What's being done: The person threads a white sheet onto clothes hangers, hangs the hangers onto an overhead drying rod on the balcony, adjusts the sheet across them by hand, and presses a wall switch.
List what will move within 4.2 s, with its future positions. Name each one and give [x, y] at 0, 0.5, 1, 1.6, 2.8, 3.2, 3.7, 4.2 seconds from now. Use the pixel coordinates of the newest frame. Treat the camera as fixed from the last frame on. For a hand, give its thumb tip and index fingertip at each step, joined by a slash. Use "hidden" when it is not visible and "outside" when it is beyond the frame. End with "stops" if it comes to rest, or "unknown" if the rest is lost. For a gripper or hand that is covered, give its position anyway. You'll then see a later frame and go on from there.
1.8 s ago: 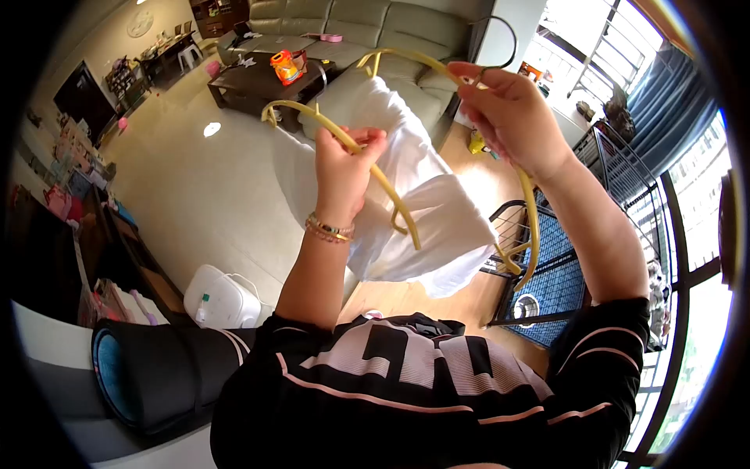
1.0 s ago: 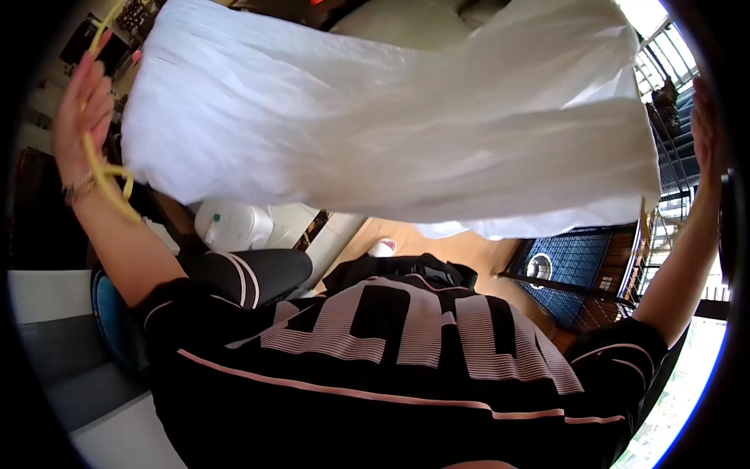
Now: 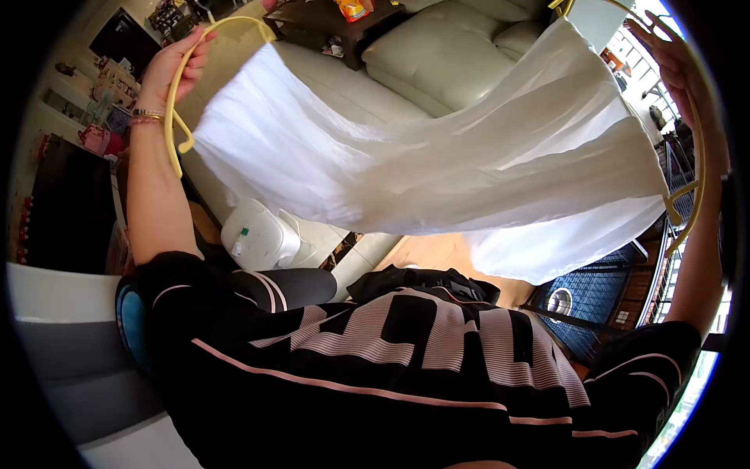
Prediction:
white sheet: [422, 176] [485, 83] [600, 48] [645, 60] hidden hidden hidden hidden
yellow clothes hanger: [187, 59] outside [583, 2] [652, 45] hidden hidden hidden hidden
yellow clothes hanger: [680, 82] [634, 35] [574, 9] [651, 55] hidden hidden hidden hidden
left hand: [200, 29]/[215, 36] outside outside/[597, 1] [658, 47]/[657, 45] [635, 0]/outside [652, 28]/[650, 22] [660, 91]/[659, 92] [663, 53]/[669, 57]

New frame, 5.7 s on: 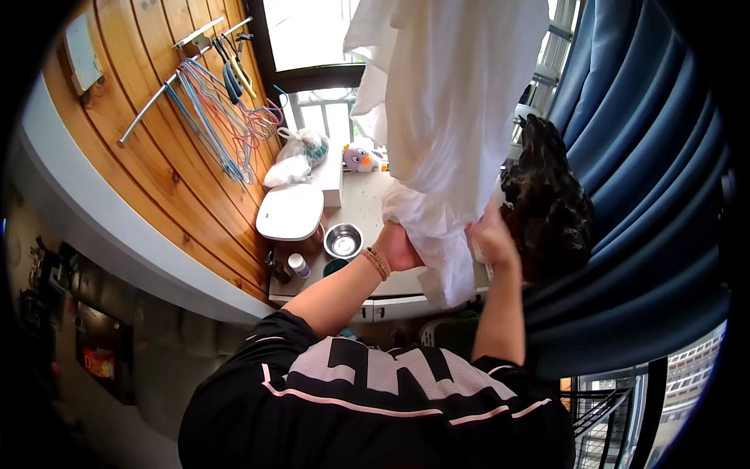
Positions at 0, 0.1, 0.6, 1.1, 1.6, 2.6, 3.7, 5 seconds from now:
white sheet: [445, 129] [446, 141] [436, 97] [491, 53] [445, 6] [494, 48] [452, 84] [459, 66]
left hand: [418, 201]/[450, 210] [429, 224]/[454, 234] [421, 267]/[425, 253] unknown
right hand: [469, 220]/[485, 187] [444, 254]/[454, 227] [505, 259]/[504, 247] [613, 5]/[589, 12] unknown

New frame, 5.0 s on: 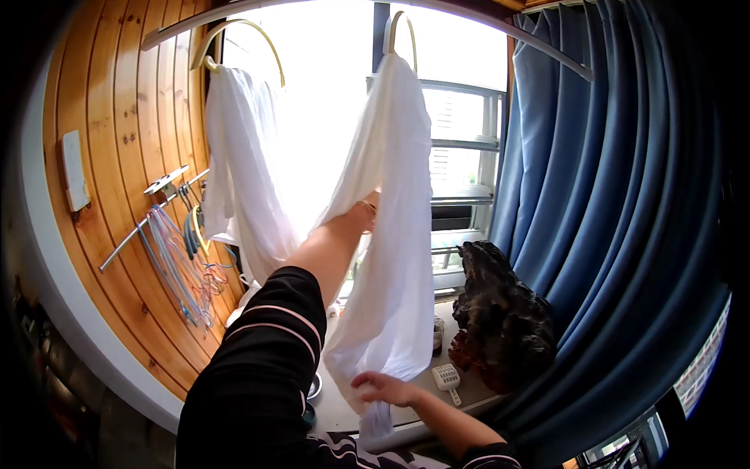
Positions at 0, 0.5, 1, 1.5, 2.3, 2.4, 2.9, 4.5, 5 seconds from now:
white sheet: [375, 223] [372, 180] [331, 164] [322, 125] [319, 118] [325, 148] [314, 272] [331, 275] [356, 302]
yellow clothes hanger: [240, 29] [240, 29] [240, 29] [240, 29] [240, 29] [240, 29] [240, 29] hidden [186, 90]
yellow clothes hanger: [402, 23] [402, 23] [402, 23] [413, 5] [459, 22] [455, 26] [434, 22] hidden [510, 60]
left hand: [393, 220]/[382, 218] [344, 65]/[337, 77] outside outside outside [377, 56]/[339, 66] [395, 331]/[403, 334] [153, 76]/[154, 85] [155, 58]/[167, 75]
right hand: [364, 398]/[355, 383] [378, 395]/[370, 382] [502, 119]/[497, 106] [454, 32]/[441, 13] [494, 33]/[487, 27] [504, 38]/[487, 20] [485, 46]/[482, 40] [530, 55]/[523, 57] [545, 69]/[543, 57]

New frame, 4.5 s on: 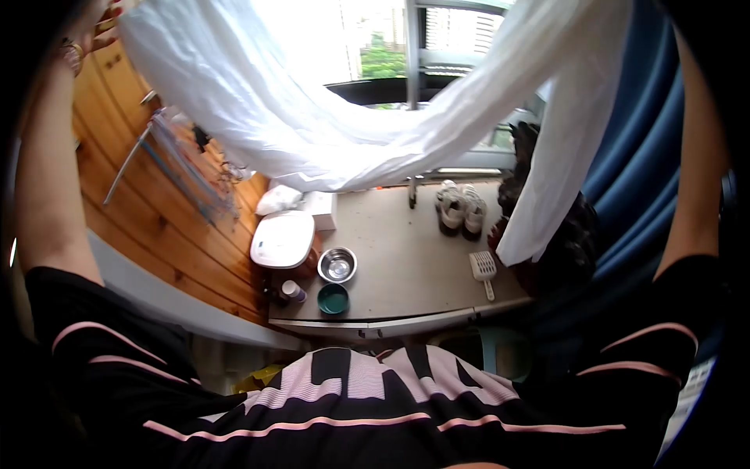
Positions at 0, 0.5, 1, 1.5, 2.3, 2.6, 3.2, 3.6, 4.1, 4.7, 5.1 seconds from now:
white sheet: [363, 147] [395, 181] [381, 176] [392, 162] [464, 157] [491, 203] [493, 193] [492, 180] [489, 191] [503, 178] [497, 230]

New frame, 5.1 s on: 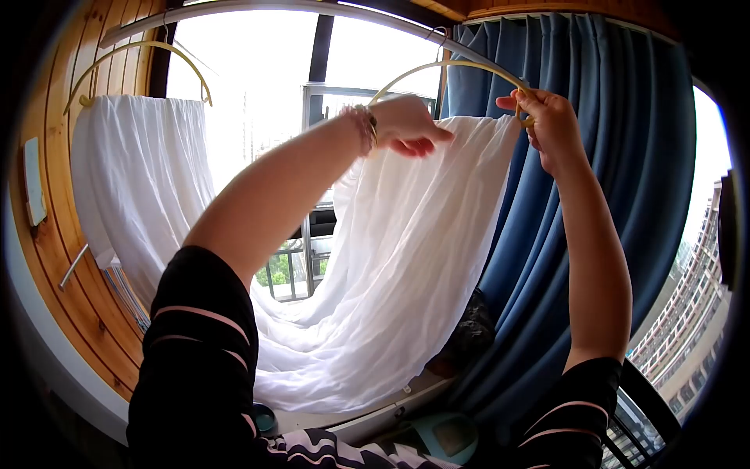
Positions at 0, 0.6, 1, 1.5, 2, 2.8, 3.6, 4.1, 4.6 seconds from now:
white sheet: [369, 305] [369, 310] [356, 263] [340, 303] [319, 292] [341, 334] [312, 329] [323, 343] [333, 387]
yellow clothes hanger: [451, 69] [473, 79] [478, 77] [474, 68] [467, 58] outside outside [564, 102] [419, 35]
left hand: [450, 131]/[436, 138] [486, 186]/[463, 176] [429, 47]/[429, 62] [424, 154]/[403, 121] [431, 45]/[424, 47] [494, 246]/[476, 170] [463, 64]/[489, 16] [494, 76]/[559, 44] [601, 170]/[632, 81]
right hand: [523, 91]/[512, 97] [532, 104]/[520, 111] [517, 103]/[506, 107] [554, 100]/[537, 105] [538, 100]/[522, 106] [578, 1]/outside [601, 53]/[574, 61] [560, 71]/[549, 74] [553, 73]/[547, 81]

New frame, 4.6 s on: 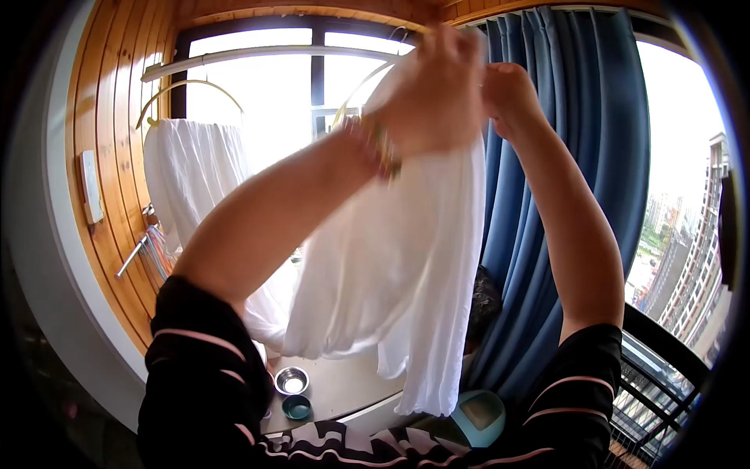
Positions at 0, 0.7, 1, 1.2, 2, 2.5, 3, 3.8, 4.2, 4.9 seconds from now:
white sheet: [357, 270] [367, 258] [371, 251] [374, 249] [351, 251] [340, 263] [362, 265] [373, 263] [366, 269] [324, 253]
yellow clothes hanger: [381, 73] [404, 50] [413, 46] [408, 50] [414, 45] [414, 47] [433, 56] [424, 37] [408, 52] [448, 48]
left hand: [489, 115]/[494, 59] [371, 78]/[384, 85] [307, 91]/[304, 99] [309, 103]/[304, 101] [376, 78]/[367, 88] [396, 128]/[391, 124] [436, 9]/[464, 30] [366, 78]/[369, 85] [375, 171]/[371, 167] [234, 274]/[229, 250]
right hand: [473, 69]/[472, 75] [496, 68]/[487, 68] [517, 72]/[507, 71] [504, 65]/[494, 65] [502, 72]/[490, 71] [488, 59]/[482, 61] [478, 68]/[474, 74] [518, 60]/[512, 56] [498, 49]/[497, 53] [436, 39]/[444, 42]

